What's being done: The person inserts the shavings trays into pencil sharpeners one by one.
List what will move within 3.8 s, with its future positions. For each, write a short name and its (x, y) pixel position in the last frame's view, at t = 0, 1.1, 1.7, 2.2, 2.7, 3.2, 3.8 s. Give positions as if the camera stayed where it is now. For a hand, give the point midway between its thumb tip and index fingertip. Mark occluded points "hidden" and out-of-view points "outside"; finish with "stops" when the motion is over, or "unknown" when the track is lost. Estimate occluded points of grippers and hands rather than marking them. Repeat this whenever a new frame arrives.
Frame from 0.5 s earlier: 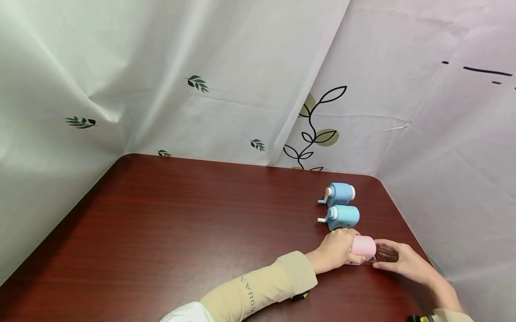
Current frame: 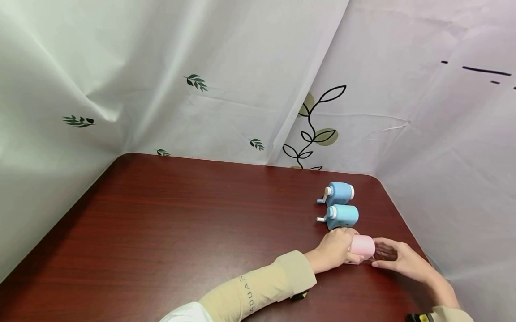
right hand: (369, 257) (363, 256) (363, 256) (362, 256) (360, 257) (358, 258) unknown

